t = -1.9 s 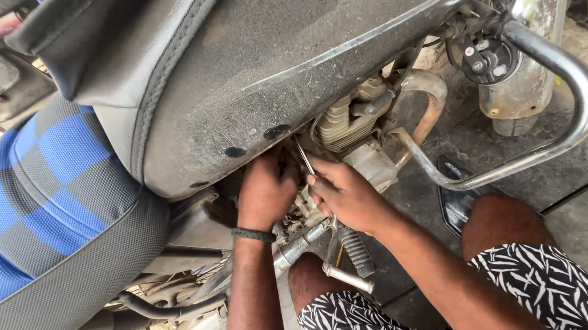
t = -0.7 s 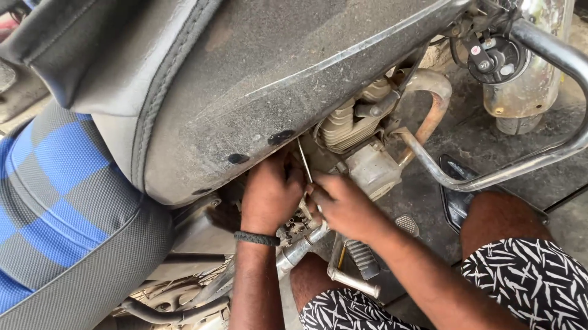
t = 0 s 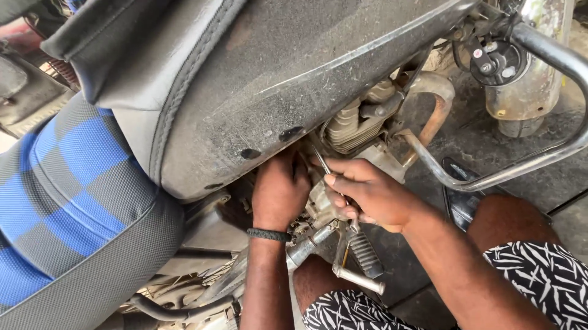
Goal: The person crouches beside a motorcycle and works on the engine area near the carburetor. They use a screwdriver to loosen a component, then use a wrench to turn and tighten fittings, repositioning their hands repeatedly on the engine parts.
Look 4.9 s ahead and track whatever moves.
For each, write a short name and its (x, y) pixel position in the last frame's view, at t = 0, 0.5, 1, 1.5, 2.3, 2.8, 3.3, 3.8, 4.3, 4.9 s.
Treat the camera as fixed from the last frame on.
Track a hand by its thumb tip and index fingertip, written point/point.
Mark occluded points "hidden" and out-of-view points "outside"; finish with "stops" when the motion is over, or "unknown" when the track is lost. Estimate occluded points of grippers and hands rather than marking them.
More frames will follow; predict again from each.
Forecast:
silver combination wrench: (333, 183) (313, 181) (311, 177) (335, 186) (312, 177) (324, 182) (321, 172) (314, 176) (345, 186) (337, 189)
left hand: (302, 163)/(301, 150) (303, 166)/(303, 149) (306, 169)/(304, 155) (301, 169)/(305, 145) (303, 174)/(308, 151) (300, 176)/(303, 142) (297, 172)/(304, 141) (302, 175)/(305, 139) (303, 183)/(315, 139) (295, 188)/(306, 130)
right hand: (327, 179)/(310, 175) (312, 197)/(296, 180) (315, 189)/(300, 169) (332, 183)/(312, 162) (320, 178)/(312, 172) (318, 170)/(309, 165) (317, 174)/(316, 181) (315, 175)/(307, 168) (333, 178)/(318, 161) (326, 173)/(318, 175)

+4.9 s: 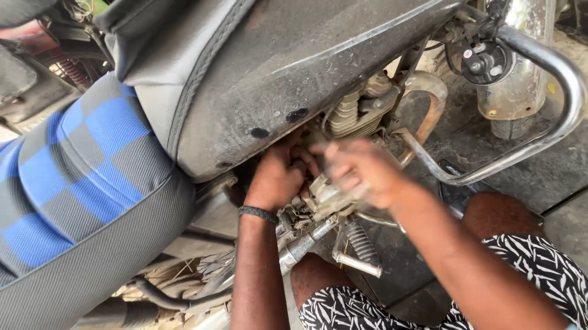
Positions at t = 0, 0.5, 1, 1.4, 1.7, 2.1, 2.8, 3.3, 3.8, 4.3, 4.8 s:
silver combination wrench: (338, 174) (352, 160) (380, 180) (393, 181) (330, 189) (321, 202) (343, 203) (346, 199) stops
left hand: (299, 171)/(309, 118) (317, 148)/(311, 128) (305, 143)/(302, 124) (322, 157)/(316, 147) (314, 183)/(326, 184) (312, 188)/(326, 190) (338, 181)/(353, 187) (347, 179)/(359, 187) (350, 177)/(364, 184) stops
right hand: (327, 159)/(320, 162) (342, 149)/(321, 145) (381, 180)/(363, 173) (396, 190)/(386, 174) (349, 190)/(343, 180) (304, 131)/(304, 117) (318, 128)/(310, 115) (322, 129)/(318, 122) (308, 113)/(306, 102) (308, 110)/(302, 104) (309, 114)/(297, 111)

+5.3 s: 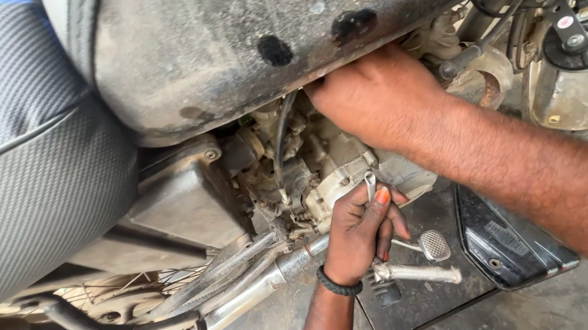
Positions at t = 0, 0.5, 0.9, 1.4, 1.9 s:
silver combination wrench: (374, 223) (375, 233) (377, 238) (359, 223) (346, 145)
left hand: (380, 188)/(402, 202) (383, 196)/(405, 210) (384, 200)/(406, 211) (350, 188)/(379, 194) (358, 134)/(331, 124)
right hand: (335, 87)/(322, 71) (338, 100)/(322, 88) (340, 107)/(328, 94) (364, 155)/(366, 146) (364, 198)/(370, 194)

